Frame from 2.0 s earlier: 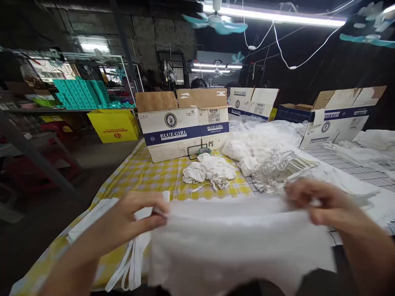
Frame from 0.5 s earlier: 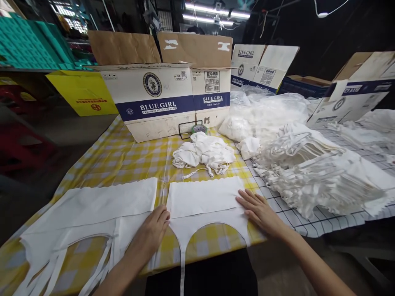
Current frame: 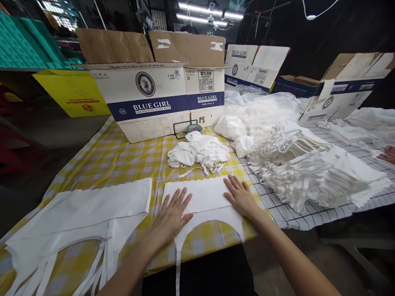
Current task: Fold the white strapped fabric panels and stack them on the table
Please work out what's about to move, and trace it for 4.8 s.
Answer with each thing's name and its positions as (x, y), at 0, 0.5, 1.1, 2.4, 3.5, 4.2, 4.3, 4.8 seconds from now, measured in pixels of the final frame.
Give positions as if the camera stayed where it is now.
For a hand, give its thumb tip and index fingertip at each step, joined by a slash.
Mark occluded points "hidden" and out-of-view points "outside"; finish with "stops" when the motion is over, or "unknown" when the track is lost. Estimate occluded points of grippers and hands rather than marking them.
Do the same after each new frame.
white strapped fabric panel: (202, 201) (202, 201) (202, 201) (201, 211) (201, 208) (199, 204) stops
left hand: (189, 213)/(191, 194) (211, 219)/(216, 200) (239, 221)/(242, 203) (240, 222)/(243, 206) (247, 235)/(247, 241) (223, 203)/(225, 205) stops
right hand: (227, 193)/(225, 179) (252, 247)/(253, 258) (247, 245)/(246, 235) outside (247, 233)/(246, 233) (233, 202)/(231, 205) (233, 201)/(231, 204) (231, 198)/(230, 203)

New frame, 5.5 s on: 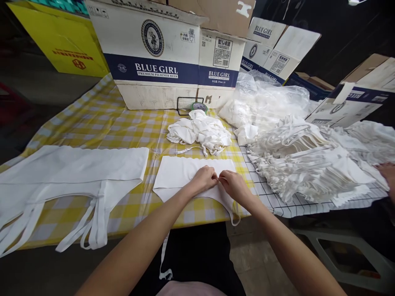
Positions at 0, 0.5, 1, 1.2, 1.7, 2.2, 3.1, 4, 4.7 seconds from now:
white strapped fabric panel: (193, 178) (196, 179) (200, 182) (199, 183) (202, 187) (201, 187) (202, 192) (196, 183) (198, 184)
left hand: (217, 180)/(217, 184) (218, 191)/(222, 184) (177, 189)/(183, 177) (177, 197)/(184, 184) (178, 196)/(184, 183) (178, 196)/(184, 184) (204, 231)/(199, 242) (182, 191)/(184, 189) (182, 184)/(181, 187)
right hand: (222, 179)/(220, 181) (252, 236)/(252, 223) (181, 241)/(177, 236) (173, 248)/(164, 264) outside outside (208, 245)/(206, 262) (189, 193)/(186, 195) (185, 179)/(183, 181)

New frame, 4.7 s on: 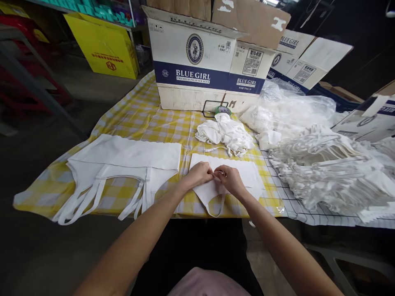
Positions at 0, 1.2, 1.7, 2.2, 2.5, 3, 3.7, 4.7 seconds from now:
white strapped fabric panel: (226, 178) (226, 179) (226, 179) (227, 179) (227, 180) (229, 177) (223, 178) (262, 120)
left hand: (214, 176)/(212, 179) (213, 177)/(209, 181) (214, 176)/(212, 179) (215, 176)/(213, 179) (214, 178)/(215, 180) (205, 174)/(206, 175) (199, 160)/(194, 161) (230, 68)/(218, 77)
right hand: (216, 173)/(214, 174) (216, 174)/(214, 176) (218, 173)/(215, 174) (219, 177)/(217, 180) (221, 183)/(220, 184) (216, 242)/(215, 226) (255, 169)/(259, 169) (360, 105)/(348, 110)

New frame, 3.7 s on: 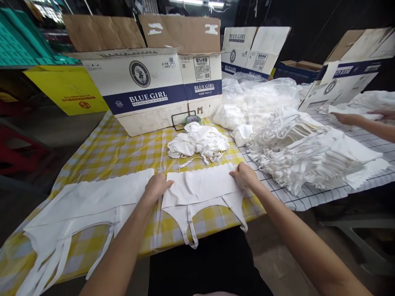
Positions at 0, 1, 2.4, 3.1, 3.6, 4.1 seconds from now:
white strapped fabric panel: (204, 192) (202, 137) (208, 227) (209, 228) (193, 255) outside
left hand: (173, 182)/(168, 185) (114, 113)/(121, 119) (152, 268)/(167, 261) (155, 269)/(168, 264) (114, 271)/(120, 263) unknown
right hand: (233, 173)/(237, 171) (273, 101)/(269, 105) (262, 234)/(259, 234) (268, 236)/(256, 234) (272, 232)/(258, 225) (124, 211)/(135, 219)

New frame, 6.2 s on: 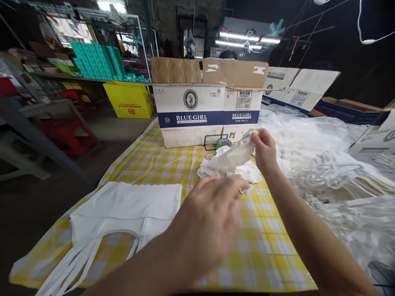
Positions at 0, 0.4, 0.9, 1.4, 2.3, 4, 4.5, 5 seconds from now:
white strapped fabric panel: (235, 156) (236, 158) (301, 140) (362, 211) (239, 225) (220, 264) hidden hidden
left hand: (227, 205)/(233, 188) (236, 165)/(233, 150) (224, 193)/(222, 173) (222, 173)/(222, 166) (217, 181)/(224, 173) unknown
right hand: (253, 133)/(250, 136) (259, 132)/(254, 139) (387, 96)/(376, 106) outside (289, 192)/(285, 191) (354, 249)/(331, 248) unknown

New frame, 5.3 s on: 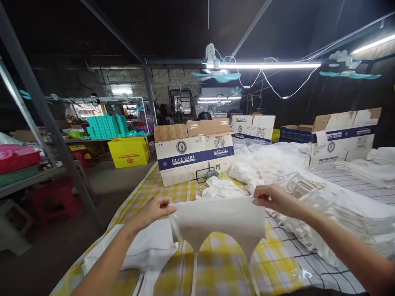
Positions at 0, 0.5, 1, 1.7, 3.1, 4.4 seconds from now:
white strapped fabric panel: (218, 220) (221, 228) (229, 253) (228, 244) stops
left hand: (176, 208)/(167, 212) (167, 216)/(157, 213) (199, 236)/(197, 228) (196, 227)/(195, 227) (202, 219)/(201, 222) (206, 242)/(214, 232)
right hand: (255, 201)/(261, 205) (278, 207)/(285, 214) (250, 219)/(253, 221) (255, 216)/(252, 210) (210, 214)/(209, 217) (219, 241)/(216, 243)

